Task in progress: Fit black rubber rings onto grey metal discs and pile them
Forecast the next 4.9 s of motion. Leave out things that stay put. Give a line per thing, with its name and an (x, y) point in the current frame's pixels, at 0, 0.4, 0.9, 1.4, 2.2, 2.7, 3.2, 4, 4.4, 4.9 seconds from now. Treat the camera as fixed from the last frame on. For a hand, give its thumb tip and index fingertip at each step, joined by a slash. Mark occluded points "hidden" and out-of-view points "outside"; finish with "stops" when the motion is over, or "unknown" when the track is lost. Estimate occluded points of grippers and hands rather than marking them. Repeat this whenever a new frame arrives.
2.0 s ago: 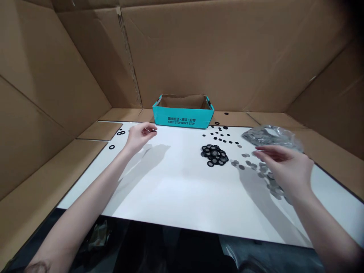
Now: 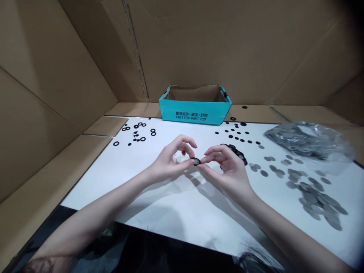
left hand: (196, 161)/(194, 149) (194, 164)/(196, 157) (198, 165)/(200, 155) (197, 166)/(201, 158) (198, 170)/(198, 162) (198, 166)/(200, 158) (198, 168)/(201, 158) (199, 165)/(200, 151) (198, 166)/(200, 153) (208, 175)/(207, 152)
right hand: (198, 164)/(206, 156) (198, 166)/(210, 162) (201, 164)/(215, 161) (200, 166)/(207, 165) (200, 167)/(214, 165) (200, 165)/(211, 163) (200, 164)/(210, 161) (197, 163)/(212, 160) (196, 164)/(212, 161) (201, 164)/(208, 161)

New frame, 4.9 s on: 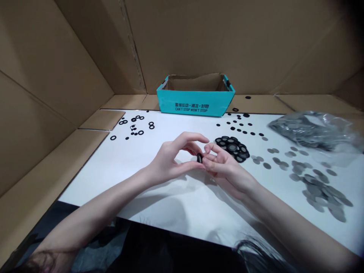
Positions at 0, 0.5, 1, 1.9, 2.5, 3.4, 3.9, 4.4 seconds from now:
black rubber ring: (200, 159) (202, 155) (201, 159) (236, 143) hidden hidden hidden hidden
grey metal disc: (200, 159) (202, 156) (201, 159) (236, 143) hidden hidden hidden hidden
black rubber ring: (140, 133) (140, 133) (140, 133) (140, 130) (140, 130) (139, 128) (179, 141) (189, 152)
grey metal disc: hidden hidden hidden hidden (256, 157) (273, 152) (210, 145) (194, 152)
left hand: (208, 169)/(208, 145) (205, 162)/(204, 144) (203, 163)/(200, 144) (141, 133)/(144, 130) (143, 133)/(146, 129) (144, 131)/(147, 125) (181, 144)/(183, 136) (197, 158)/(197, 138)
right hand: (201, 157)/(209, 154) (201, 154)/(213, 149) (200, 161)/(216, 153) (240, 142)/(237, 143) (262, 157)/(262, 154) (278, 153)/(283, 151) (208, 143)/(215, 136) (193, 150)/(199, 146)

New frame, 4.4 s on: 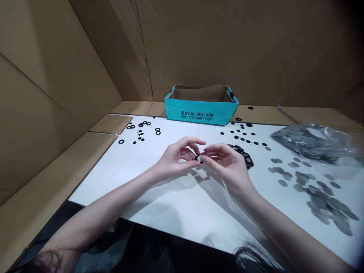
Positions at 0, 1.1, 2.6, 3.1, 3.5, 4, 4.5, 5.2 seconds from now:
grey metal disc: (200, 159) (199, 163) stops
left hand: (204, 165)/(203, 145) (203, 164)/(197, 150) (200, 164)/(200, 153) (198, 167)/(202, 156) (200, 168)/(201, 159) (199, 163)/(200, 154) (197, 169)/(201, 161) (201, 169)/(202, 157)
right hand: (200, 156)/(205, 153) (202, 164)/(211, 160) (201, 163)/(212, 159) (200, 163)/(208, 159) (202, 163)/(217, 161) (202, 163)/(212, 159) (201, 165)/(211, 163) (200, 165)/(212, 160)

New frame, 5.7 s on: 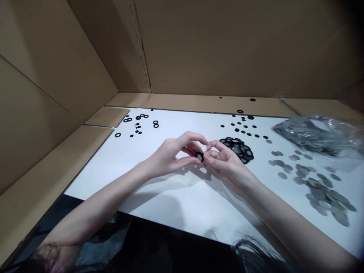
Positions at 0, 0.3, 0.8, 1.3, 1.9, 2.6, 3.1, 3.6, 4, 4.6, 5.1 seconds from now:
black rubber ring: (200, 157) (202, 159) (202, 160) (203, 158) (236, 146) hidden hidden hidden hidden hidden hidden
grey metal disc: (200, 157) (202, 159) (202, 160) (203, 158) (236, 146) hidden hidden hidden hidden hidden hidden
black rubber ring: (156, 125) (156, 125) (156, 125) (156, 125) (158, 128) (156, 126) (156, 127) (157, 126) (170, 130) (192, 150) (199, 153)
grey metal disc: hidden hidden hidden hidden hidden (302, 171) (308, 176) (312, 172) (253, 150) (199, 148) (201, 153)
left hand: (202, 163)/(208, 148) (203, 168)/(212, 146) (203, 167)/(208, 147) (205, 166)/(208, 144) (159, 128)/(163, 123) (154, 128)/(160, 124) (155, 129)/(160, 124) (154, 128)/(161, 123) (171, 133)/(174, 125) (196, 149)/(195, 139) (201, 152)/(200, 140)
right hand: (203, 154)/(209, 152) (203, 154)/(208, 152) (202, 159)/(209, 152) (204, 159)/(209, 152) (238, 144)/(238, 144) (302, 170)/(310, 174) (308, 179)/(313, 178) (307, 174)/(319, 169) (252, 154)/(258, 147) (200, 152)/(198, 146) (202, 154)/(202, 147)

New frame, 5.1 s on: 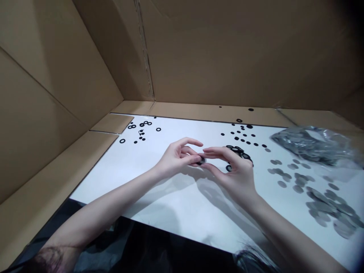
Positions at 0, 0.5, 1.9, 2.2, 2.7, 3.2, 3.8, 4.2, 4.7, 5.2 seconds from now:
black rubber ring: (201, 160) (201, 157) (202, 166) (201, 167) (199, 169) (201, 166) (201, 165) (200, 167) (198, 169) (205, 164)
grey metal disc: (202, 160) (201, 158) (202, 167) (200, 168) (199, 170) (200, 167) (200, 166) (199, 167) (197, 170) (204, 165)
left hand: (203, 160)/(201, 147) (206, 159)/(201, 146) (207, 170)/(200, 157) (204, 173)/(203, 159) (200, 175)/(204, 163) (202, 171)/(202, 161) (202, 166)/(205, 160) (201, 171)/(203, 164) (198, 173)/(205, 167) (208, 174)/(210, 154)
right hand: (204, 161)/(204, 154) (203, 161)/(207, 156) (202, 171)/(214, 160) (202, 170)/(208, 159) (201, 172)/(209, 162) (202, 167)/(214, 161) (201, 168)/(210, 161) (201, 168)/(214, 164) (204, 168)/(212, 166) (206, 161)/(215, 157)

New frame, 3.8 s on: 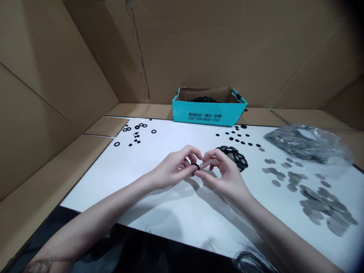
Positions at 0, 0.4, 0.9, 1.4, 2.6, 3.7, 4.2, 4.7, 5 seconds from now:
left hand: (197, 168)/(199, 162) (195, 173)/(197, 166) (193, 175)/(199, 169) (203, 176)/(203, 156) (199, 174)/(205, 155) (153, 131)/(154, 123) (127, 133)/(127, 128) (128, 132)/(128, 130) (130, 132)/(133, 130)
right hand: (196, 170)/(205, 163) (196, 171)/(209, 166) (198, 170)/(206, 167) (201, 163)/(210, 158) (204, 161)/(205, 157) (251, 149)/(249, 151) unknown

